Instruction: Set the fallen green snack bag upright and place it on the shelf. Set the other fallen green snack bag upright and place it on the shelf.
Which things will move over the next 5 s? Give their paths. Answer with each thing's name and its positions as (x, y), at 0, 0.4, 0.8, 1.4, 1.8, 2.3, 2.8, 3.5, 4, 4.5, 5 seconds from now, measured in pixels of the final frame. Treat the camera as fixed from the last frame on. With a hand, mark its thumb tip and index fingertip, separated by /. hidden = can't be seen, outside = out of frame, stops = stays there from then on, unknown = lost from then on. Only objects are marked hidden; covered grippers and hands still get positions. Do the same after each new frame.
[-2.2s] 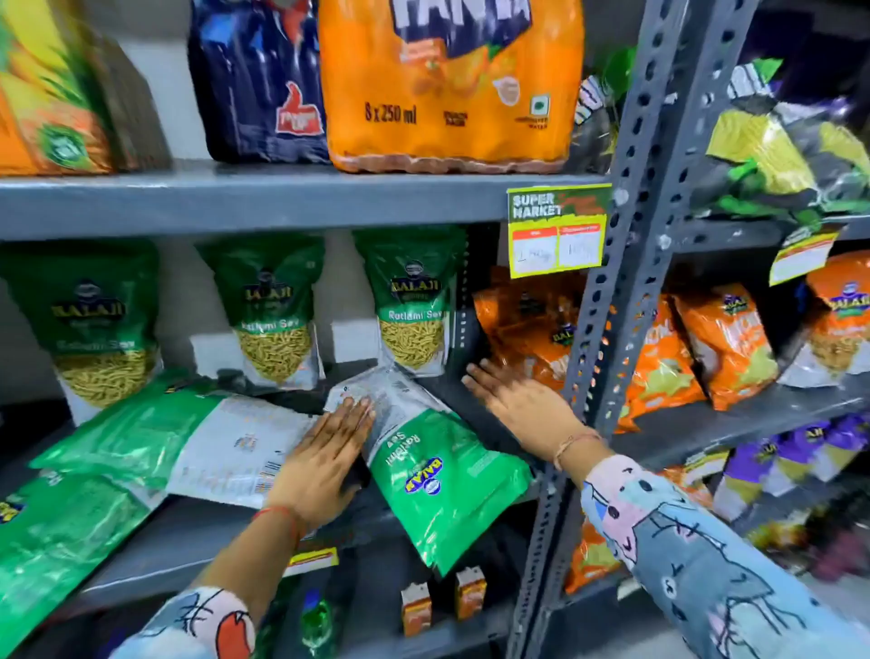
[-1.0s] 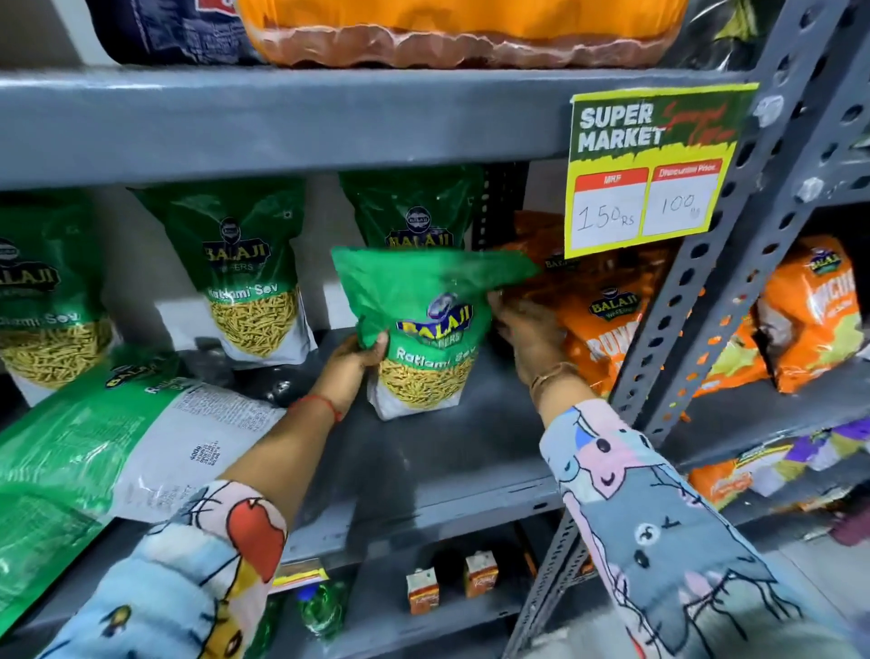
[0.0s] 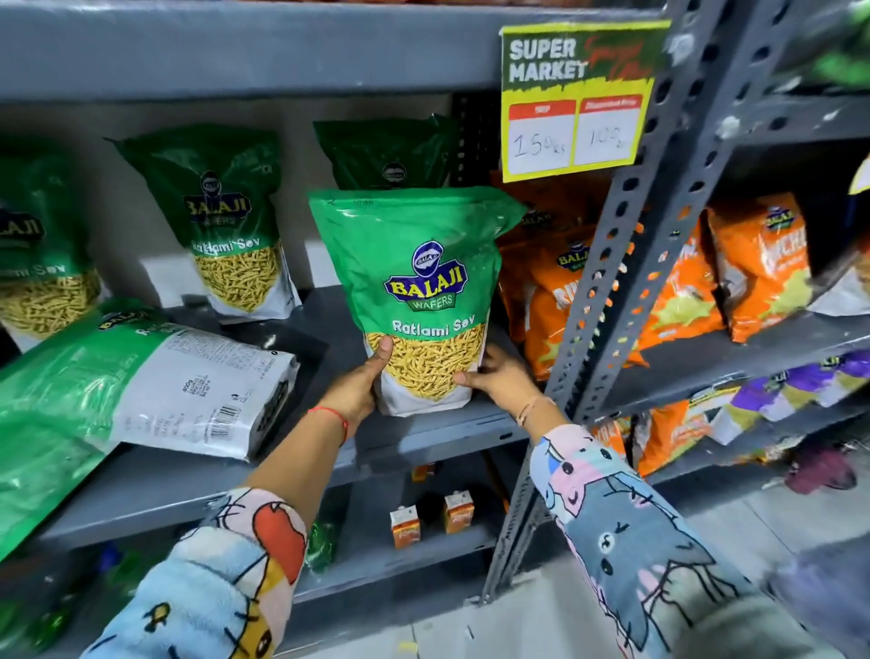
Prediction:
green Balaji Ratlami Sev bag: (421, 299) (432, 307) (432, 305) (439, 302) (457, 311) stops
green Balaji Ratlami Sev bag: (136, 383) (136, 383) (136, 383) (136, 383) (136, 383) (154, 380) (216, 293) (270, 314) (257, 285) (230, 311) (235, 333)
left hand: (396, 339)/(401, 355) (403, 357)/(413, 367) (407, 353)/(413, 371) (391, 385)/(385, 384) (168, 429)/(160, 466) (185, 397)/(200, 395) (179, 365)/(196, 328) (197, 374)/(201, 360) (235, 380)/(227, 344) (217, 406)/(215, 383) (215, 436)/(213, 411)
right hand: (452, 382)/(462, 355) (462, 390)/(470, 364) (460, 389)/(468, 363) (452, 405)/(483, 364) (249, 396)/(278, 362) (216, 351)/(239, 354) (253, 369)/(277, 343) (255, 409)/(299, 358) (309, 374)/(309, 351) (286, 395)/(294, 376) (293, 417)/(306, 395)

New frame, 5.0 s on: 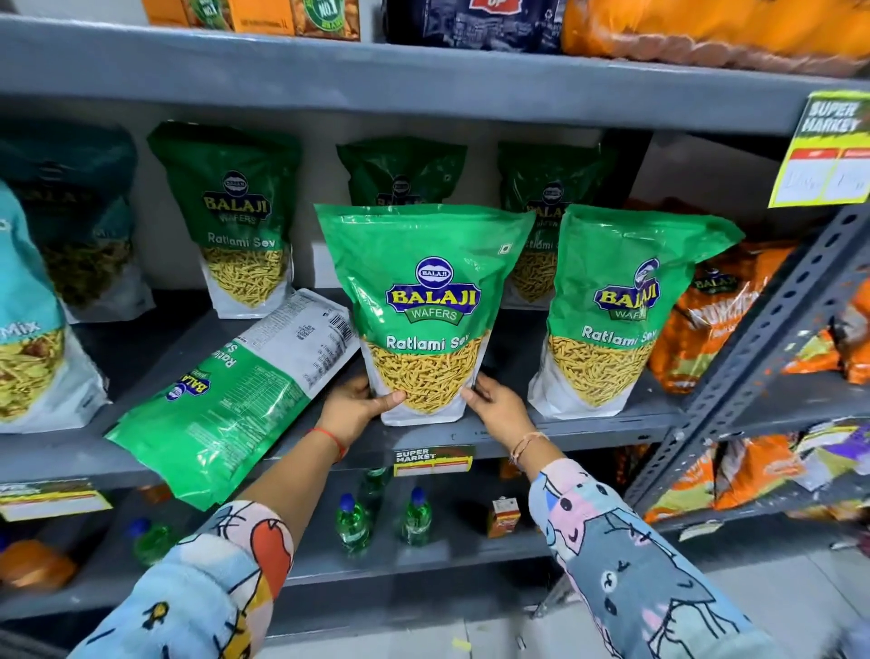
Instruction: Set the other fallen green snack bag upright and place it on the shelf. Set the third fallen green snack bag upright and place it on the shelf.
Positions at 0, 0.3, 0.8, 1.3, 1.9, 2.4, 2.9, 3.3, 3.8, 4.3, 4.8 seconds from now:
green Balaji Ratlami Sev bag: (238, 397) (238, 397) (238, 397) (241, 396) (217, 325) (230, 269) (216, 302) (214, 313) (215, 313) (207, 315) (174, 312)
left hand: (402, 397)/(390, 378) (405, 398)/(395, 381) (408, 399)/(393, 375) (204, 319)/(212, 327) (144, 312)/(157, 314) (199, 326)/(218, 317) (176, 360)/(208, 366) (167, 371)/(201, 384) (177, 376)/(199, 383) (210, 413)/(195, 381) (182, 413)/(168, 365)
right hand: (459, 392)/(462, 376) (464, 393)/(464, 375) (470, 393)/(487, 361) (315, 417)/(304, 360) (296, 344)/(304, 323) (279, 358)/(277, 347) (252, 392)/(258, 377) (256, 402)/(270, 385) (257, 402)/(269, 384) (257, 421)/(269, 373) (227, 407)/(232, 374)

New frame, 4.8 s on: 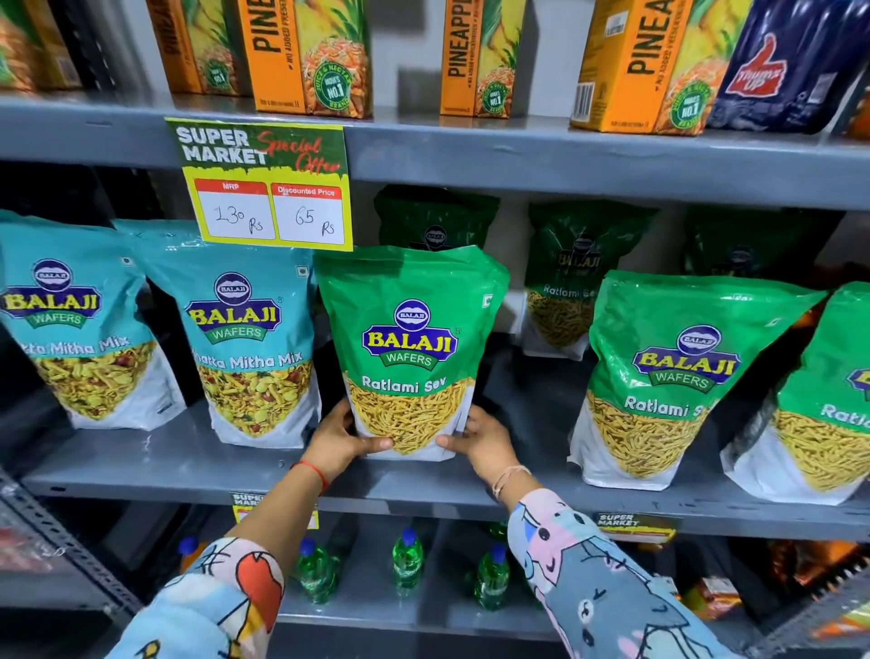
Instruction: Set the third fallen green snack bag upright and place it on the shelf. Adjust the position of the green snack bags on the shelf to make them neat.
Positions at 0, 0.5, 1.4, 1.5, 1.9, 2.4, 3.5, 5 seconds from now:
green Balaji Ratlami Sev bag: (672, 378) (672, 378) (672, 378) (672, 378) (672, 378) (659, 382) (648, 368) (633, 368)
left hand: (392, 447)/(375, 399) (395, 449)/(377, 401) (398, 448)/(384, 404) (398, 449)/(385, 403) (477, 474)/(445, 453) (637, 480)/(566, 409) (567, 356)/(578, 346) (708, 476)/(660, 451)
right hand: (433, 446)/(439, 414) (453, 376)/(464, 355) (437, 450)/(445, 418) (437, 451)/(444, 417) (528, 464)/(544, 433) (755, 350)/(746, 341) (661, 454)/(660, 414) (759, 473)/(783, 467)

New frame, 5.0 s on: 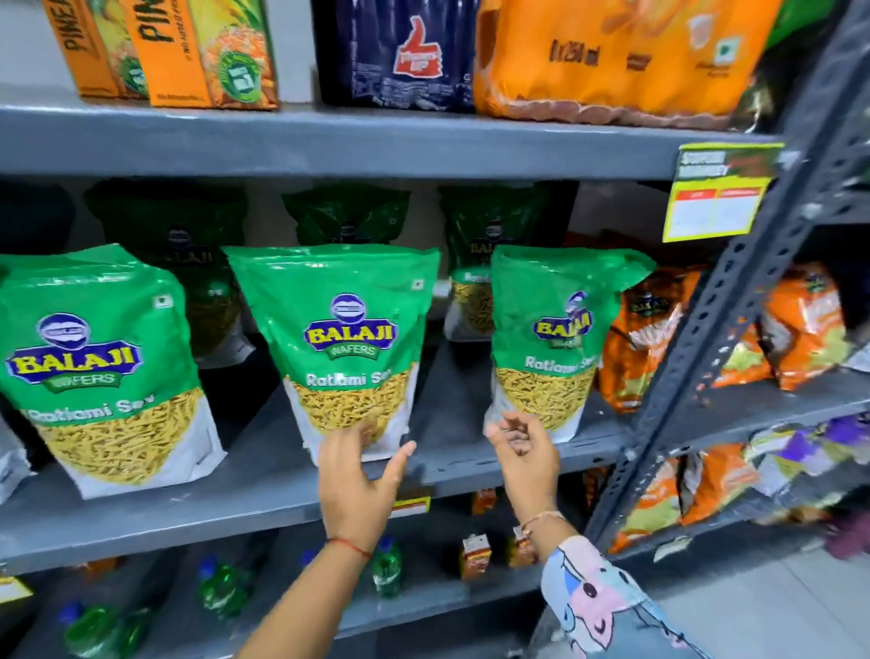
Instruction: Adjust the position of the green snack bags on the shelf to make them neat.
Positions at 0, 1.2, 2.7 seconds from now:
green Balaji Ratlami Sev bag: (557, 340) (538, 341) (531, 338)
left hand: (413, 443)/(381, 427) (517, 438)/(485, 394) (348, 447)/(314, 410)
right hand: (485, 428)/(498, 419) (568, 385)/(574, 364) (379, 441)/(399, 403)

